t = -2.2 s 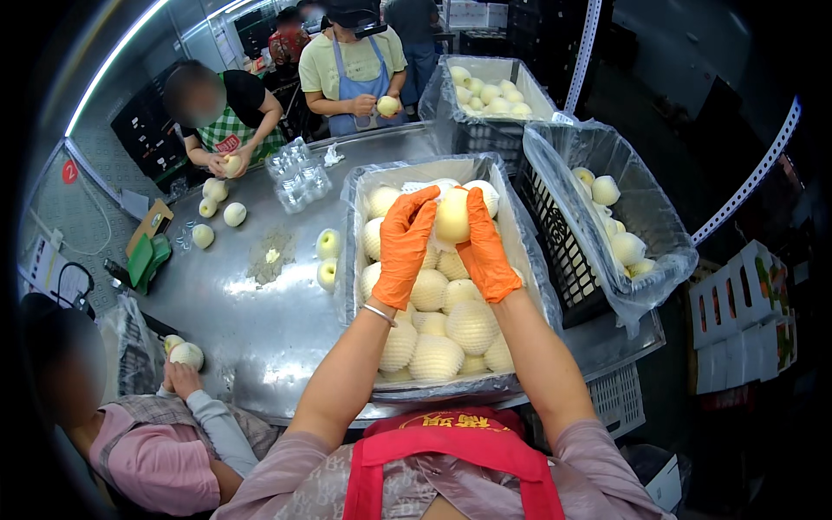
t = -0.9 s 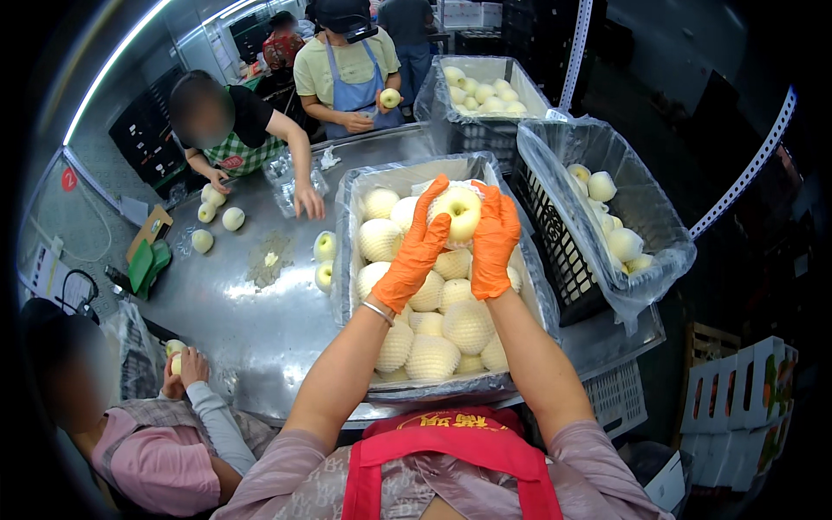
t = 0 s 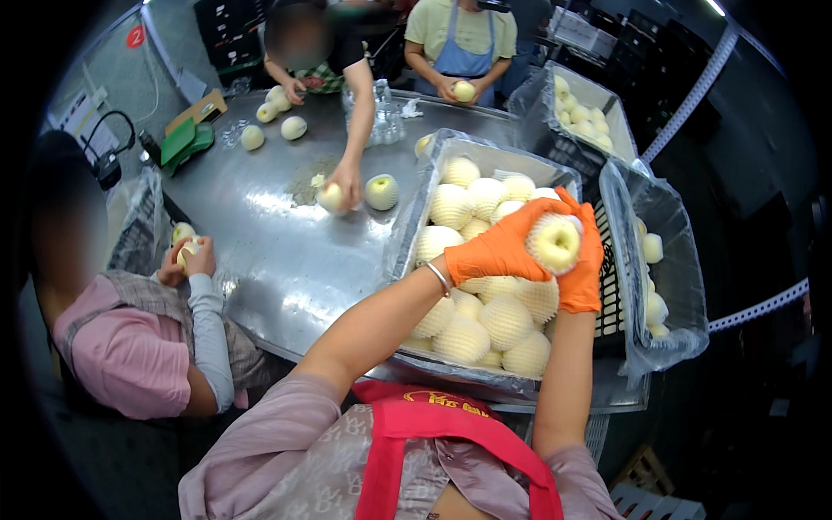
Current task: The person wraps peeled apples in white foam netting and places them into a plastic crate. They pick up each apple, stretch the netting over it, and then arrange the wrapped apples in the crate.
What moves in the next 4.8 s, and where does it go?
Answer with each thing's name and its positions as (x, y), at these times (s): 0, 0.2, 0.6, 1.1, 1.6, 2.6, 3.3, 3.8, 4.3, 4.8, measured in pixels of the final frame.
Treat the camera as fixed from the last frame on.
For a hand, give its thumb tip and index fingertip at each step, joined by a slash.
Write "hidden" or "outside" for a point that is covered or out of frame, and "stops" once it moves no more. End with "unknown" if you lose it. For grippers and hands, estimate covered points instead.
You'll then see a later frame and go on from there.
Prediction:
pale yellow apple in foam net: (554, 242) (529, 162) (370, 218) (384, 194) (391, 189) stops
pale yellow apple: (538, 296) (538, 296) (538, 296) (538, 296) (538, 296) (519, 188) (508, 204) (507, 208) (532, 200) (542, 199)
white foam net sleeve: (538, 296) (538, 296) (538, 296) (538, 296) (538, 296) (520, 210) (501, 226) (499, 231) (498, 199) (503, 189)
left hand: (552, 281)/(571, 211) (537, 214)/(515, 119) (383, 227)/(360, 203) (395, 212)/(366, 181) (363, 172)/(369, 171) (530, 210)/(517, 153) (486, 171)/(497, 177) (484, 181)/(485, 186) (494, 170)/(499, 168) (524, 210)/(523, 153)
right hand: (581, 207)/(559, 192) (584, 215)/(565, 212) (579, 215)/(558, 215) (592, 211)/(568, 210) (581, 406)/(586, 404) (572, 179)/(552, 174) (546, 194)/(526, 200) (536, 204)/(533, 193) (551, 197)/(532, 192) (586, 199)/(531, 186)

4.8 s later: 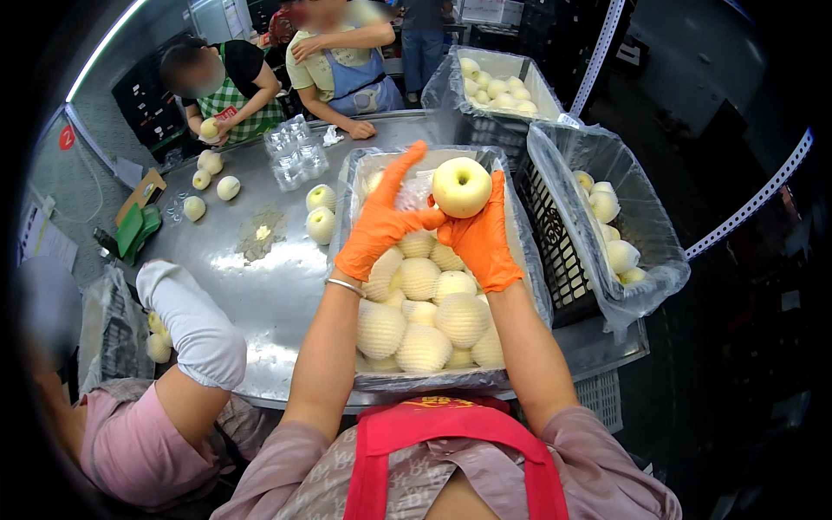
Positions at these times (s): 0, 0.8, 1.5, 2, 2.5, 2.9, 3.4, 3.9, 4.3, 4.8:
pale yellow apple: (462, 187) (431, 178) (433, 207) (439, 211) (442, 204) (435, 194) (433, 189) (436, 188) (437, 185) (459, 171)
white foam net sleeve: (416, 192) (407, 199) hidden hidden hidden hidden hidden (417, 234) (416, 232) (425, 227)
left hand: (439, 206)/(422, 151) (451, 211)/(415, 145) (434, 240)/(437, 178) (445, 234)/(450, 180) (448, 227)/(444, 172) (454, 223)/(430, 165) (452, 205)/(425, 168) (397, 172)/(425, 178) (397, 174)/(422, 178) (420, 178)/(431, 167)
right hand: (504, 174)/(444, 179) (530, 166)/(514, 161) (439, 208)/(436, 198) (444, 216)/(437, 200) (458, 208)/(453, 180) (539, 172)/(532, 174) (488, 174)/(474, 161) (423, 221)/(452, 156) (426, 216)/(456, 155) (478, 180)/(454, 162)

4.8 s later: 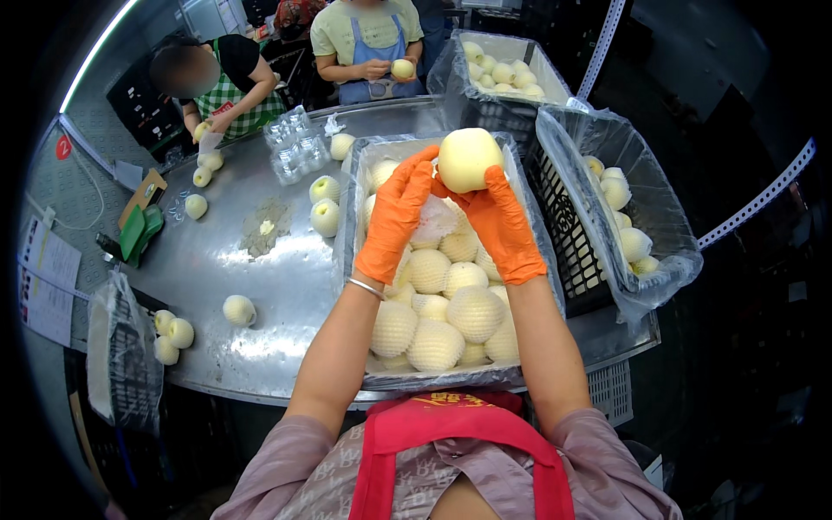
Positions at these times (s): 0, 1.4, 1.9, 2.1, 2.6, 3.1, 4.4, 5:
pale yellow apple: (469, 160) (451, 176) (436, 169) (452, 176) (465, 179) (455, 186) (462, 182) (451, 174)
white foam net sleeve: (435, 218) (445, 225) (436, 221) (435, 225) (411, 187) (420, 183) (442, 157) (444, 153)
left hand: (429, 168)/(440, 156) (410, 158)/(449, 160) (397, 159)/(440, 159) (421, 168)/(436, 154) (415, 196)/(390, 135) (417, 187)/(392, 140) (439, 178)/(437, 165) (460, 193)/(428, 136)
right hand: (491, 170)/(464, 151) (508, 163)/(504, 128) (444, 194)/(477, 137) (444, 193)/(466, 149) (498, 166)/(467, 157) (473, 175)/(456, 166) (462, 187)/(472, 141) (473, 178)/(468, 144)

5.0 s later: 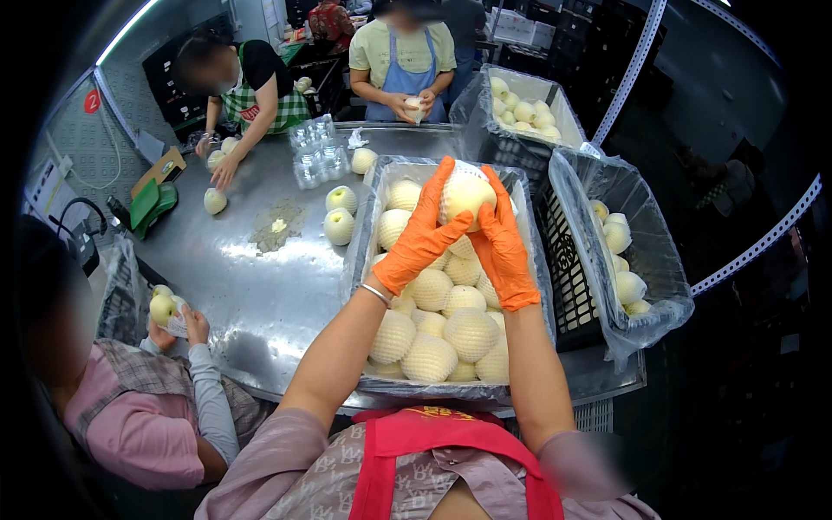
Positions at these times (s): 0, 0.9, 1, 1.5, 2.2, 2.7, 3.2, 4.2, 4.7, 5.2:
pale yellow apple: (467, 199) (468, 203) (463, 203) (310, 168) (322, 258) stops
pale yellow apple: (469, 334) (469, 334) (469, 334) (469, 334) (469, 334) (467, 328) (472, 235) (470, 234) (471, 229) (478, 225)
white foam net sleeve: (463, 179) (474, 184) (468, 187) (315, 163) (322, 262) stops
white foam net sleeve: (469, 334) (469, 334) (469, 334) (469, 334) (469, 334) (467, 328) (471, 224) (463, 262) (461, 262) (459, 256)
left hand: (472, 218)/(450, 162) (470, 218)/(463, 172) (479, 235)/(462, 169) (334, 178)/(303, 155) (332, 262)/(304, 228) (383, 206)/(377, 172) (466, 215)/(464, 184) (437, 207)/(456, 217) (440, 214)/(452, 212) (439, 213)/(452, 210)
right hand: (485, 206)/(484, 174) (484, 206)/(487, 198) (485, 205)/(485, 196) (533, 220)/(529, 221) (500, 219)/(494, 210) (469, 346)/(458, 298) (503, 214)/(486, 200) (509, 226)/(496, 222) (496, 228)/(487, 220) (504, 228)/(496, 212)

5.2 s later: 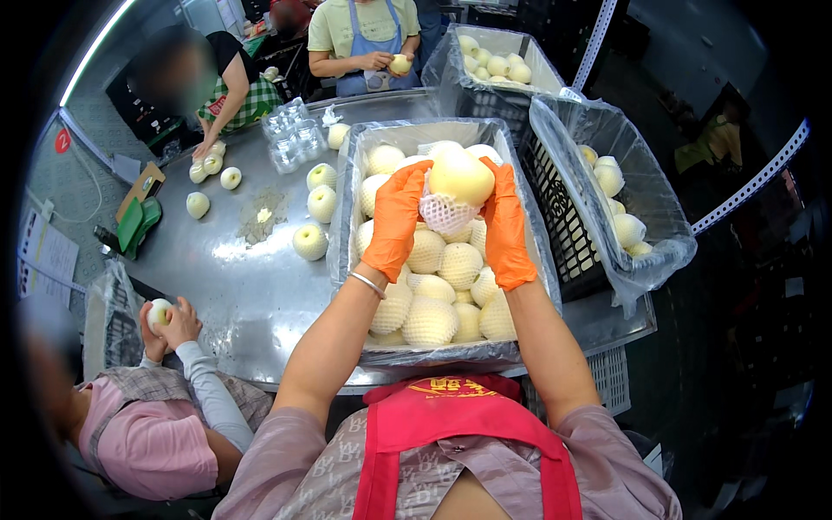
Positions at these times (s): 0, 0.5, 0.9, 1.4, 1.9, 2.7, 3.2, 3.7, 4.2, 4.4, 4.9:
pale yellow apple: (462, 178) (484, 173) (498, 171) (496, 174) (463, 184) (477, 163) (473, 165) (436, 174) (427, 177) (428, 181) (434, 183)
white foam net sleeve: (446, 212) (439, 203) (436, 202) (434, 191) (437, 197) (442, 208) (454, 212) (460, 213) hidden hidden hidden
left hand: (419, 171)/(432, 167) (424, 174)/(435, 165) (443, 212)/(437, 188) (424, 195)/(422, 162) (467, 220)/(449, 144) (398, 155)/(439, 159) (417, 160)/(451, 162) (396, 158)/(445, 155) (412, 162)/(419, 148) (417, 163)/(422, 150) (420, 168)/(427, 157)
right hand: (489, 176)/(479, 162) (516, 166)/(479, 156) (546, 168)/(475, 162) (539, 171)/(457, 174) (508, 169)/(447, 175) (482, 179)/(477, 151) (459, 188)/(481, 152) (434, 211)/(463, 151) (444, 208)/(453, 171) (443, 208)/(454, 177) (439, 212)/(455, 185)

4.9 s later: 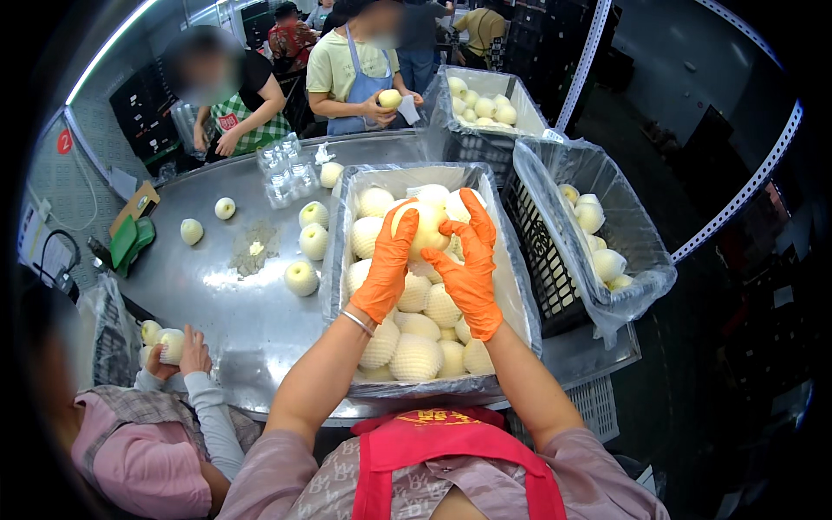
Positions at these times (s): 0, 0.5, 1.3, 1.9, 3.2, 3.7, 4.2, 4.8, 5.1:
pale yellow apple: (421, 227) (420, 226) (424, 229) (560, 289) (589, 347) (534, 293) (538, 311) (509, 269) (478, 231)
white foam net sleeve: hidden hidden (429, 270) hidden hidden (519, 329) (523, 344) (526, 313) (496, 275)
left hand: (409, 213)/(416, 202) (409, 213)/(413, 202) (398, 207)/(429, 208) (556, 266)/(559, 246) (592, 308)/(603, 328) (514, 253)/(539, 256) (526, 286)/(545, 273) (471, 228)/(522, 250) (442, 196)/(490, 211)
right hand: (426, 255)/(441, 230) (425, 253)/(439, 228) (429, 250)/(443, 221) (540, 321)/(574, 311) (595, 391)/(631, 353) (565, 329)/(576, 307) (557, 347)/(566, 333) (563, 437)/(574, 434) (537, 310)/(566, 257)

